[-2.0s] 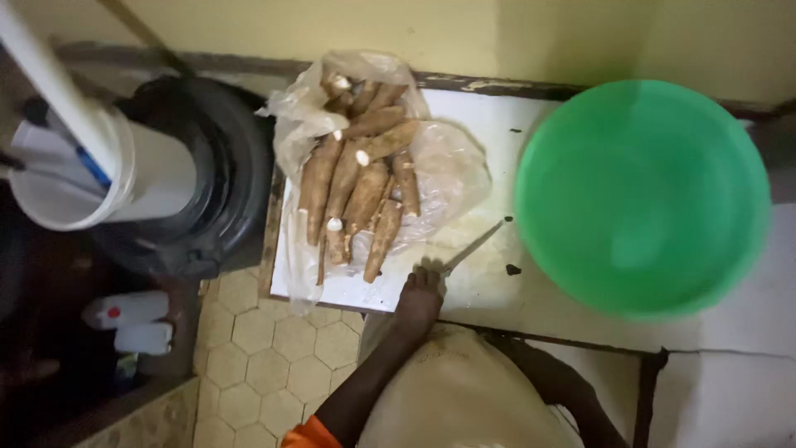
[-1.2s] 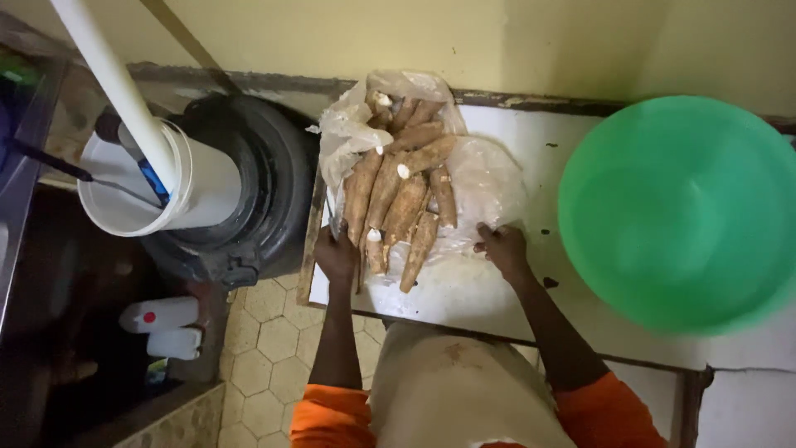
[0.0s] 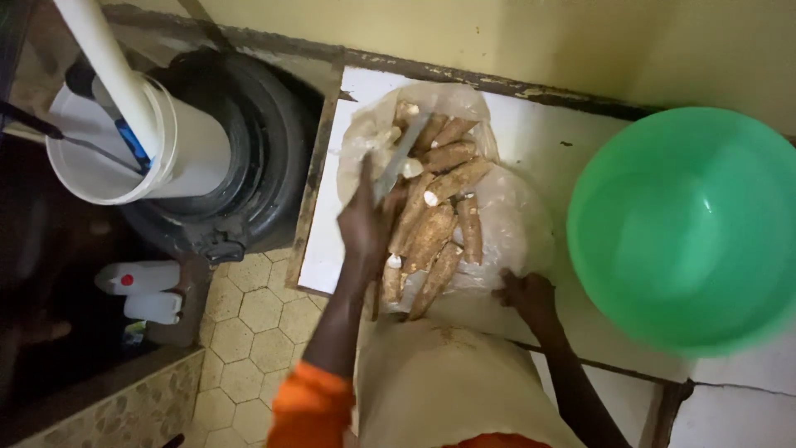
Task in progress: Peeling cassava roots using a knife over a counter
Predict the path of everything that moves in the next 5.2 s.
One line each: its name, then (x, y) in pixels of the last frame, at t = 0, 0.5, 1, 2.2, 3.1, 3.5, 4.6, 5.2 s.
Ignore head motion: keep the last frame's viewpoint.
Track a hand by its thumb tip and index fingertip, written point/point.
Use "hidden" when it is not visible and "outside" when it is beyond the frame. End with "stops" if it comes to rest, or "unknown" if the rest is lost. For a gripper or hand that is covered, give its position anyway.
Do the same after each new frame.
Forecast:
kitchen knife: (391, 172) (323, 156) (352, 257) (395, 238) (386, 213) (428, 241) (451, 261) (444, 256)
plastic bag of cassava roots: (438, 199) (414, 204) (423, 204) (409, 201) stops
left hand: (404, 186)/(367, 158) (327, 174)/(312, 170) (365, 278)/(361, 280) (416, 268)/(391, 267) (407, 253)/(380, 250) (440, 292)/(430, 280) (452, 306)/(448, 299) (452, 296)/(450, 297)
right hand: (500, 268)/(502, 296) (504, 292)/(524, 284) (463, 239)/(486, 214) (470, 225)/(478, 205) (499, 204)/(470, 200) (493, 193)/(464, 195) (509, 175)/(458, 166) (493, 198)/(473, 180)

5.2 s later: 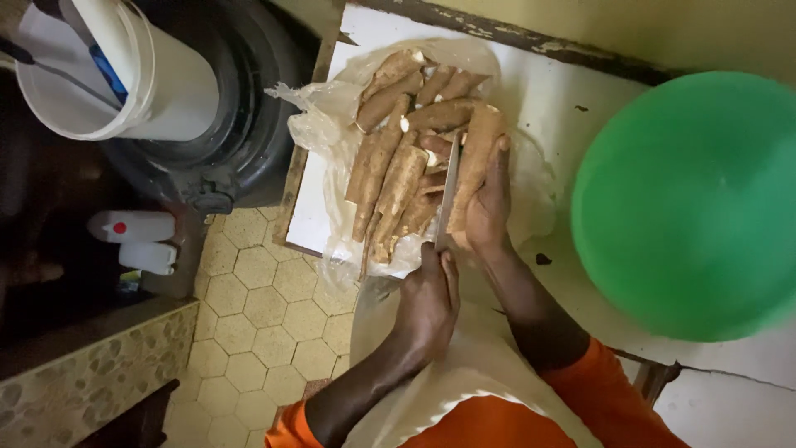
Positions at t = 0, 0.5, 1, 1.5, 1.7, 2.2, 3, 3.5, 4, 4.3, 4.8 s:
kitchen knife: (444, 214) (449, 213) (451, 217) (454, 214) (450, 215) (450, 221) (452, 222) (447, 222) (443, 221) (445, 216) (443, 197)
short brown cassava root: (474, 168) (477, 170) (482, 171) (478, 174) (474, 178) (473, 196) (473, 199) (465, 210) (461, 213) (466, 214) (464, 200)
left hand: (448, 256)/(447, 258) (454, 255)/(451, 260) (455, 262)/(454, 269) (452, 259)/(456, 270) (425, 261)/(430, 243) (444, 270)/(440, 259) (461, 262)/(449, 266) (431, 255)/(432, 250) (438, 265)/(435, 261) (439, 247)/(440, 249) (435, 225)/(435, 207)
right hand: (503, 156)/(483, 135) (508, 159)/(476, 142) (507, 151)/(474, 131) (508, 170)/(484, 145) (500, 161)/(425, 164) (486, 187)/(490, 177) (496, 177)/(442, 185) (483, 186)/(429, 201) (475, 189)/(421, 203) (476, 183)/(436, 206) (488, 171)/(456, 175)

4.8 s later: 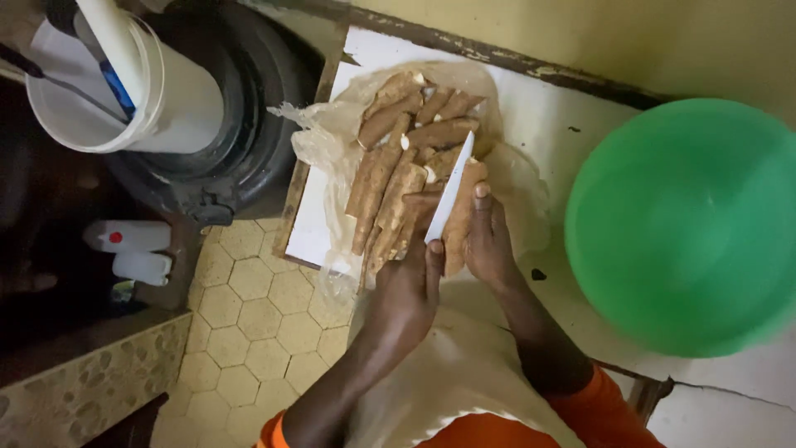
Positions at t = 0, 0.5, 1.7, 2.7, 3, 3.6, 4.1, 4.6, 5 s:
kitchen knife: (443, 214) (441, 223) (435, 238) (447, 237) (440, 233) (449, 233) (396, 189) (384, 154) (373, 172)
short brown cassava root: (461, 215) (458, 220) (452, 217) (471, 193) (467, 189) (472, 193) (482, 189) (471, 200) (489, 205)
left hand: (435, 241)/(435, 223) (442, 255)/(427, 239) (430, 274)/(436, 289) (445, 275)/(439, 269) (439, 268)/(433, 279) (454, 271)/(449, 272) (409, 209)/(402, 210) (374, 184)/(371, 174) (380, 189)/(375, 183)
right hand: (485, 189)/(454, 192) (482, 197)/(471, 192) (474, 184)/(429, 203) (499, 166)/(445, 182) (488, 166)/(479, 191) (504, 172)/(488, 157) (520, 163)/(477, 156) (501, 178)/(467, 175) (523, 180)/(484, 179)

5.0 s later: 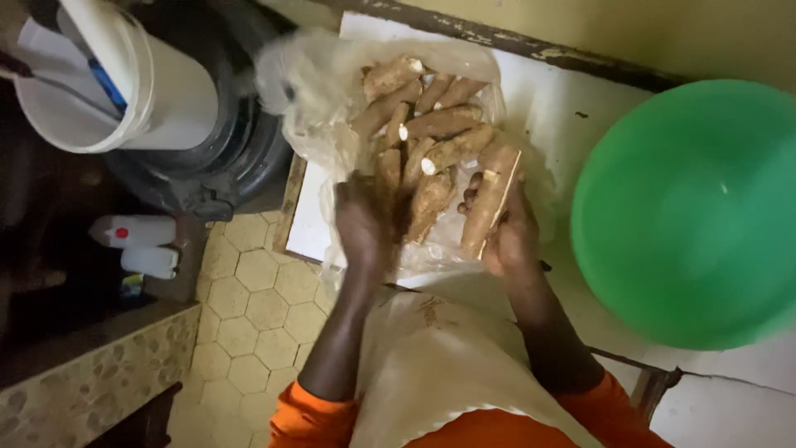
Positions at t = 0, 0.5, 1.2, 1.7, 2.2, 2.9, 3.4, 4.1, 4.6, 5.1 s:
kitchen knife: (371, 168) (413, 155) (455, 185) (435, 215) (430, 210) (429, 216) (425, 211) (413, 166) stops
short brown cassava root: (490, 202) (474, 212) (459, 222) (452, 226) (449, 218) (449, 230) (445, 229) (439, 212) stops
left hand: (378, 186)/(373, 180) (417, 202)/(411, 184) (475, 237)/(447, 207) (460, 242)/(444, 216) (462, 223)/(438, 189) (451, 243)/(444, 213) (446, 240)/(440, 205) (447, 208)/(434, 195) stops
right hand: (525, 175)/(484, 174) (505, 187)/(481, 184) (468, 214)/(468, 189) (460, 239)/(447, 205) (474, 227)/(462, 192) (464, 219)/(456, 211) (469, 214)/(458, 211) (452, 241)/(449, 198) (471, 265)/(451, 217) (474, 256)/(460, 219)

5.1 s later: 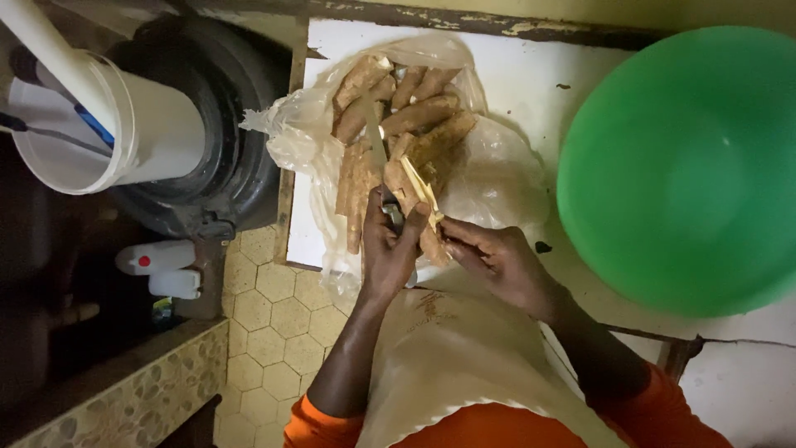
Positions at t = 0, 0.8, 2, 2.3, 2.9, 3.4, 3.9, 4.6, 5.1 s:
kitchen knife: (381, 162) (408, 183) (447, 228) (446, 234) (452, 232) (452, 224) (443, 211) stops
short brown cassava root: (418, 209) (434, 215) (465, 167) (478, 171) (489, 169) (480, 167) (470, 167) (471, 175) (468, 179)
left hand: (420, 200)/(409, 197) (439, 207)/(434, 183) (428, 280)/(432, 283) (431, 284)/(427, 282) (441, 278)/(441, 291) (446, 267)/(447, 275) (440, 245)/(455, 265) (443, 251)/(464, 275) (443, 252)/(453, 259)
right hand: (456, 248)/(438, 212) (472, 216)/(440, 191) (496, 155)/(445, 155) (506, 163)/(452, 155) (521, 158)/(461, 152) (511, 162)/(437, 162) (489, 152)/(442, 135) (501, 153)/(449, 136) (464, 182)/(489, 160)

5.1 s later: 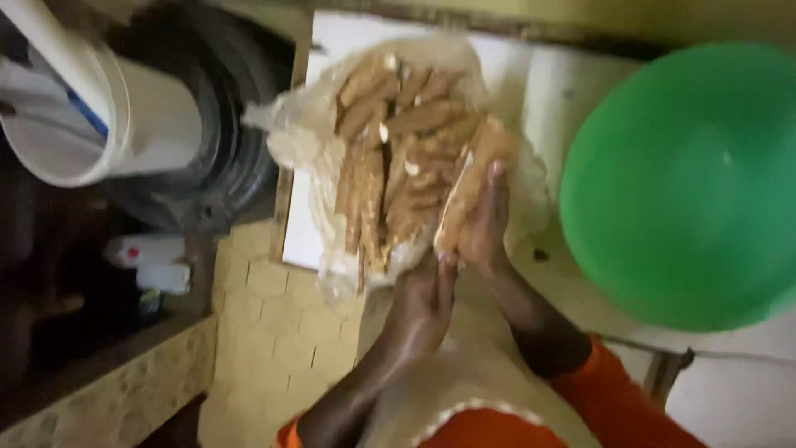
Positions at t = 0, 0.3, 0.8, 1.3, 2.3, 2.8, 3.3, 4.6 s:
short brown cassava root: (470, 185) (465, 192) (470, 187) (459, 185) (449, 184) (459, 188) (465, 182) (461, 179)
left hand: (445, 258)/(453, 265) (441, 272)/(435, 263) (450, 267)/(450, 257) (447, 265)/(448, 267) (425, 263)/(438, 258) (454, 262)/(450, 271) (447, 243)/(454, 252) (453, 243)/(453, 270)
right hand: (466, 188)/(493, 168) (494, 174)/(447, 161) (505, 164)/(442, 171) (497, 157)/(451, 162) (496, 154)/(455, 146) (493, 146)/(451, 151) (500, 134)/(462, 147) (496, 159)/(486, 145)

